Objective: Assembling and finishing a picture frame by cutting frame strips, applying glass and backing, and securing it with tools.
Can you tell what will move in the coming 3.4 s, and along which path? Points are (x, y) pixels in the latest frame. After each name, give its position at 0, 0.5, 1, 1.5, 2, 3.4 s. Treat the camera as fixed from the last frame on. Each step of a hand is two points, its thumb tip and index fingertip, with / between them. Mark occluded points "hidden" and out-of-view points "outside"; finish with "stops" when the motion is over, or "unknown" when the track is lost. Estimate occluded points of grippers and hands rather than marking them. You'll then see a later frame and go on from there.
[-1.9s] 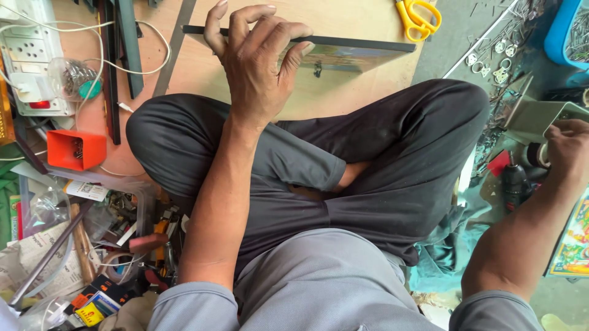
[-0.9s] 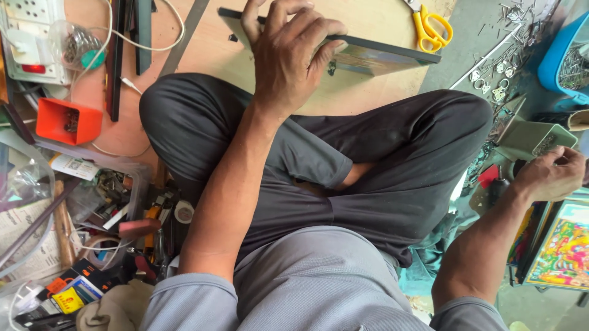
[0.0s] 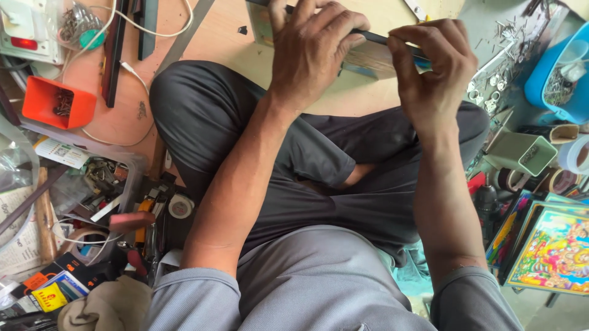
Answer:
black-edged picture frame with colourful print: (354, 44) (343, 38) (344, 40) (344, 40) (345, 39) (360, 42)
right hand: (399, 39)/(402, 36) (375, 35)/(377, 32) (384, 29)/(390, 27) (380, 37)/(383, 33) (375, 37)/(377, 29) (513, 102)/(545, 81)

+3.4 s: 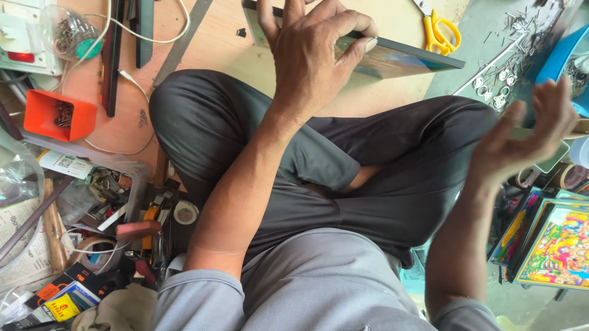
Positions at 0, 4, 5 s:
black-edged picture frame with colourful print: (359, 46) hidden (375, 46)
right hand: (519, 102)/(553, 81) (553, 113)/(551, 106) (484, 190)/(483, 194)

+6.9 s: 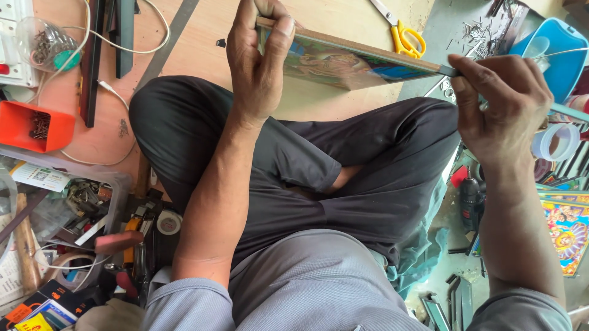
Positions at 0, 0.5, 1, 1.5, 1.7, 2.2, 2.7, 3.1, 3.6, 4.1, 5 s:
black-edged picture frame with colourful print: (345, 58) (314, 53) (313, 54) (323, 57) (329, 61) (340, 59) (347, 52) (372, 49) (370, 50) (361, 52) (338, 55)
yellow-handled scissors: (400, 31) (400, 31) (400, 31) (400, 31) (400, 31) (400, 31) (400, 31) (400, 31) (404, 24) (407, 24) (418, 39)
long black frame strip: (561, 110) (436, 70) (377, 66) (403, 67) (424, 67) (453, 67) (474, 71) (550, 68) outside (569, 69) (566, 67)
left hand: (286, 21)/(287, 28) (237, 50)/outside (261, 60)/outside (253, 15)/(272, 24) (252, 11)/(282, 11) (258, 8)/outside (441, 49)/(464, 28) (459, 69)/(475, 45) (471, 55)/(471, 46) (459, 60)/(474, 42) (435, 53)/(441, 42)
right hand: (464, 88)/(459, 67) (338, 41)/(331, 24) (286, 34)/(276, 9) (303, 44)/(284, 21) (373, 52)/(365, 43) (435, 70)/(425, 58) (447, 75)/(443, 65) (471, 103)/(477, 99) (417, 47)/(423, 40) (412, 47)/(418, 35) (403, 58)/(423, 50)

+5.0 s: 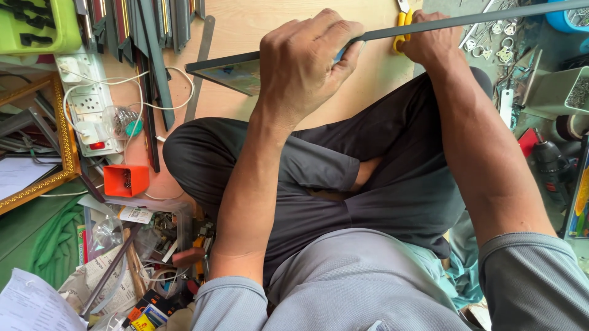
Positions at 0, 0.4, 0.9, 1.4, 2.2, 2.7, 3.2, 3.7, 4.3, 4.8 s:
black-edged picture frame with colourful print: (271, 70) (266, 69) (256, 64) (261, 71) (266, 70) (255, 73) (256, 72) (258, 76) (281, 71) (273, 77)
yellow-handled scissors: (403, 22) (394, 28) (383, 124) (374, 91) (365, 98) (387, 47) (390, 55) stops
long black frame strip: (414, 28) (405, 28) (373, 20) (381, 33) (480, 57) (459, 41) stops
left hand: (359, 41)/(356, 31) (355, 42)/(351, 30) (343, 38)/(338, 25) (345, 44)/(338, 24) (348, 36)/(344, 37) (347, 45)/(344, 37) (354, 48)/(344, 28) (332, 55)/(324, 16) (283, 64)/(276, 52) (276, 71)/(269, 57)
right hand: (399, 43)/(418, 29) (389, 43)/(386, 47) (364, 171)/(360, 142) (357, 142)/(359, 106) (365, 139)/(367, 117) (387, 72)/(398, 56) (388, 29)/(383, 24) (347, 52)/(349, 42) (355, 51)/(357, 39) (537, 61)/(537, 50)

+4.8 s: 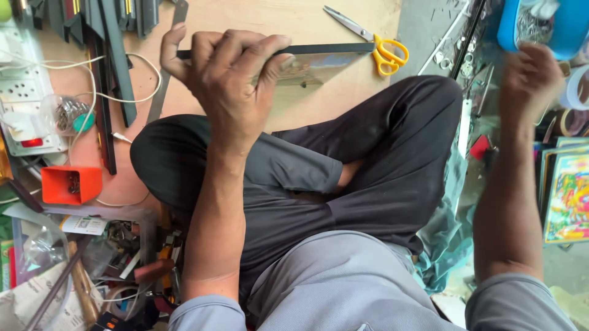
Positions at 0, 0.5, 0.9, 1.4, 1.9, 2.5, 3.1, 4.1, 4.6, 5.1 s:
black-edged picture frame with colourful print: (285, 63) (284, 69) (284, 72) (279, 71) (276, 67) (260, 65) (251, 63) (255, 57) (274, 55) (293, 53)
left hand: (290, 56)/(284, 38) (287, 61)/(285, 42) (281, 59)/(276, 47) (278, 57)/(276, 45) (273, 53)/(268, 41) (269, 59)/(256, 42) (263, 56)/(255, 43) (269, 50)/(260, 49) unknown
right hand: (516, 66)/(517, 55) (522, 112)/(523, 108) (522, 112)/(522, 110) (538, 112)/(537, 104) (531, 78)/(533, 77) (290, 51)/(291, 46) (274, 49)/(273, 44) (326, 53)/(322, 14) (425, 23)/(414, 18) (472, 6)/(465, 17)

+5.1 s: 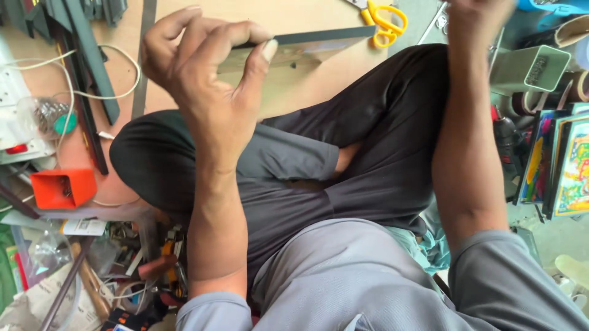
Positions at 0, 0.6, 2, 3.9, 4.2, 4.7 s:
black-edged picture frame with colourful print: (281, 51) (283, 46) (240, 65) (255, 43) (252, 46) (280, 53)
wooden-handled hammer: hidden hidden (448, 108) hidden (502, 40) (453, 165)
left hand: (274, 43)/(264, 39) (277, 45)/(262, 37) (242, 52)/(228, 47) (234, 35)/(225, 33) (237, 45)/(227, 27) (376, 56)/(362, 34)
right hand: outside (419, 131)/(449, 113) (405, 104)/(405, 99) (356, 80)/(349, 47) (471, 77)/(484, 52) (449, 161)/(461, 155)

